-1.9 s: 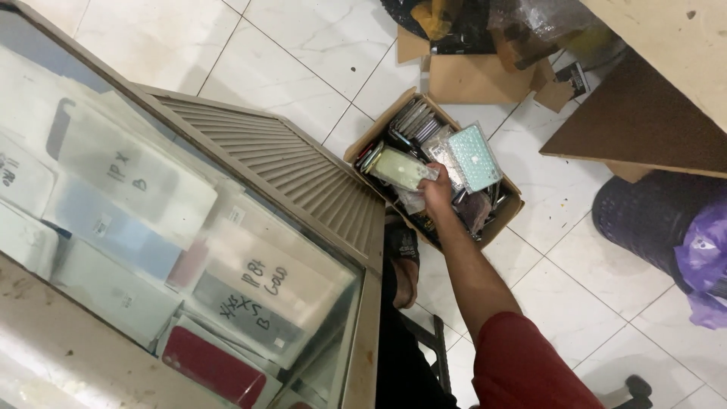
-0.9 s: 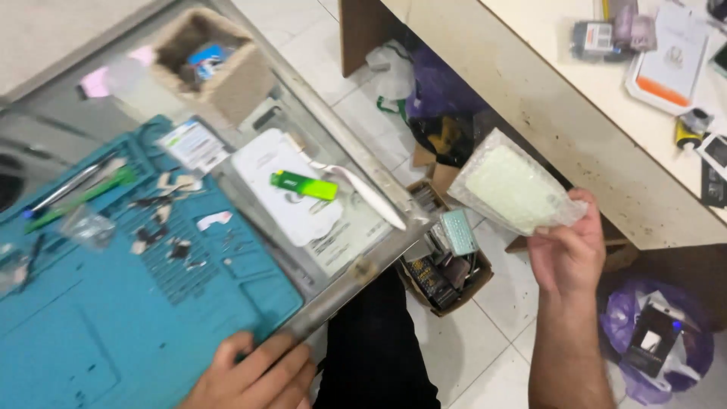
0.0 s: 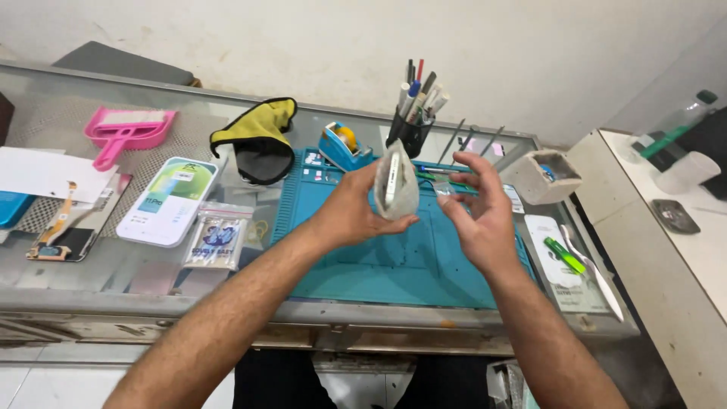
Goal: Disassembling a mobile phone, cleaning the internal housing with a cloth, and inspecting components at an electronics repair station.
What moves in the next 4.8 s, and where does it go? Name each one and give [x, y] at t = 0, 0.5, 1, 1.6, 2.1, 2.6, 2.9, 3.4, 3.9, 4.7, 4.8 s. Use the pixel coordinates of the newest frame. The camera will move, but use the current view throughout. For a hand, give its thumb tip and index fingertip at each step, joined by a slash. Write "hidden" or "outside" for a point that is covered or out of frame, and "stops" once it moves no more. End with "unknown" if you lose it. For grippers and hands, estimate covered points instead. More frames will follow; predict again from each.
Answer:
light green iPhone housing: [393, 180] [390, 190] [392, 196] [419, 172] [411, 176] [392, 180] [384, 185] [386, 184] [392, 177] [378, 182] [375, 185]
bubble wrap sleeve: [395, 183] [394, 192] [389, 199] [333, 183] [313, 204] [290, 210] stops
small clear zip bag: hidden hidden hidden [421, 172] [413, 175] [394, 180] [388, 185] hidden hidden hidden hidden
left hand: [413, 222]/[411, 170] [381, 208]/[384, 161] [377, 212]/[380, 170] [325, 208]/[330, 158] [322, 237]/[320, 176] [375, 192]/[369, 159] [385, 211]/[380, 146] [391, 194]/[379, 167] [379, 189]/[382, 173] [393, 197]/[382, 169] [382, 189]/[382, 169]
right hand: [443, 199]/[458, 155] [417, 193]/[422, 185] [421, 199]/[417, 190] [465, 175]/[460, 169] [455, 180]/[453, 169] [434, 192]/[440, 173] [421, 197]/[421, 178] [398, 207]/[396, 190] [413, 196]/[405, 191] [389, 231]/[389, 197] [394, 229]/[387, 200]

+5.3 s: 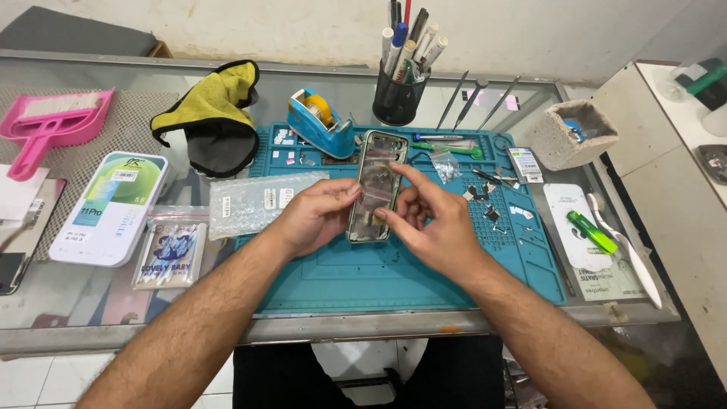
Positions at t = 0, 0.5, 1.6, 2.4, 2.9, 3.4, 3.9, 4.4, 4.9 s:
light green iPhone housing: [377, 186] [382, 195] [381, 197] [340, 154] [337, 151] [316, 121] [311, 154] [373, 276] [451, 317]
small clear zip bag: [377, 191] [383, 195] [394, 187] [402, 195] [399, 210] stops
yellow and grey cloth: [212, 118] [212, 118] [212, 118] [212, 118] [212, 118] [200, 121] outside [535, 333] [469, 341]
left hand: [360, 184]/[377, 192] [364, 198]/[385, 202] [368, 195]/[387, 198] [320, 143]/[352, 153] [325, 143]/[348, 149] [286, 140]/[319, 153] [275, 145]/[334, 144] [334, 266]/[397, 257] [428, 331]/[425, 270]
right hand: [383, 212]/[393, 163] [389, 203]/[398, 169] [408, 182]/[402, 179] [419, 187]/[416, 180] [392, 154]/[387, 125] [210, 113]/[206, 87] outside [560, 306]/[570, 268] [478, 306]/[472, 304]

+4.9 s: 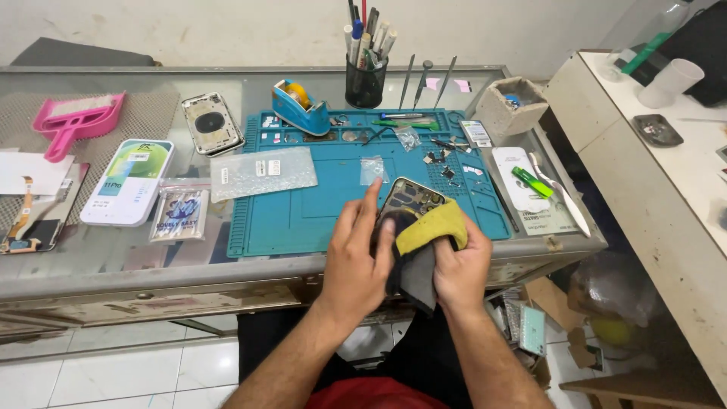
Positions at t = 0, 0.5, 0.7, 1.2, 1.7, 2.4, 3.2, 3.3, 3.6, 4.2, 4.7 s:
light green iPhone housing: [406, 216] [391, 233] [391, 242] [386, 247] [382, 247] [378, 241] [375, 225] [367, 218] [379, 193] [397, 199] [396, 209]
yellow and grey cloth: [427, 248] [424, 245] [401, 231] [397, 237] [405, 240] [409, 253] [399, 232] [387, 253] [398, 203] [390, 203] [382, 214]
left hand: [390, 230]/[383, 182] [377, 232]/[400, 224] [386, 211]/[421, 215] [372, 221]/[400, 240] [362, 215]/[408, 229] [354, 207]/[405, 222] [352, 192]/[396, 218] [340, 184]/[394, 195] [364, 159]/[411, 176] [378, 157]/[418, 164] [367, 173]/[408, 194]
right hand: [433, 224]/[428, 220] [439, 233]/[455, 208] [411, 219]/[413, 204] [404, 236]/[399, 204] [410, 238]/[406, 210] [417, 257]/[394, 238] [400, 239]/[394, 209] [389, 258]/[378, 230] [407, 202]/[393, 181] [408, 198]/[391, 179] [399, 219]/[388, 184]

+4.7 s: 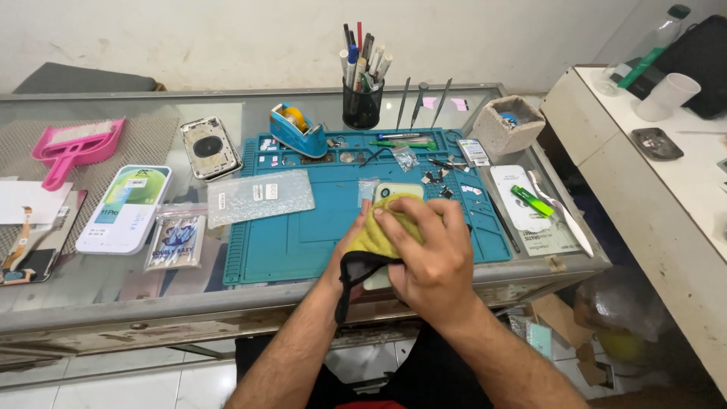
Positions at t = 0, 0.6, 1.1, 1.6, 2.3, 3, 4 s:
light green iPhone housing: [392, 233] [369, 226] [392, 241] [388, 237] [376, 231] [378, 233] [371, 240]
yellow and grey cloth: [377, 241] [409, 296] [404, 269] [399, 269] [419, 275] [411, 228] [441, 235]
left hand: [361, 198]/[404, 218] [335, 190]/[404, 198] [360, 205]/[413, 220] [356, 207]/[409, 216] [341, 196]/[405, 199] [358, 207]/[402, 212] [343, 197]/[398, 219]
right hand: [394, 246]/[382, 211] [430, 318]/[407, 283] [427, 275]/[399, 245] [412, 283]/[389, 251] [436, 282]/[426, 245] [432, 207]/[408, 186] [454, 223]/[429, 195]

